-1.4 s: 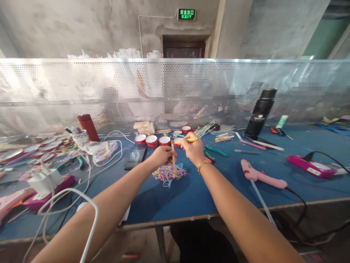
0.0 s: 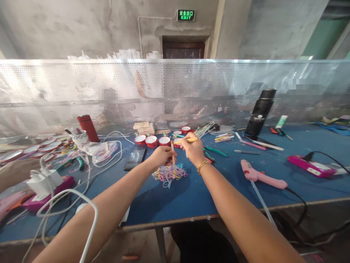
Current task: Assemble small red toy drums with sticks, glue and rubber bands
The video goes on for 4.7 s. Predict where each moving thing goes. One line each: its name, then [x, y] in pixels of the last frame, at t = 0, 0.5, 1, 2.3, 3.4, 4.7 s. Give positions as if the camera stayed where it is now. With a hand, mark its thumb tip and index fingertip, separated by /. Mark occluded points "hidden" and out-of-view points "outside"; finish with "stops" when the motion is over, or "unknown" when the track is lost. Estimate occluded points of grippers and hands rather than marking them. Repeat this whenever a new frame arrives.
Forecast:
right hand: [182, 139]/[184, 143] [181, 139]/[184, 144] [181, 139]/[183, 143] [182, 136]/[183, 140] [184, 133]/[180, 135] [180, 140]/[183, 145]

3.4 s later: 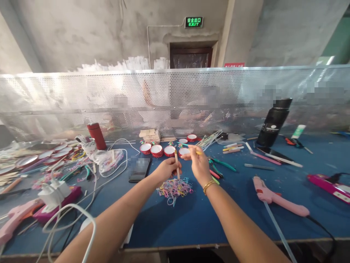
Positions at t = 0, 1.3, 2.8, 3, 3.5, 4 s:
yellow marker pen: [194, 150] [191, 157] stops
right hand: [192, 147]/[187, 148] [188, 154]/[190, 160] stops

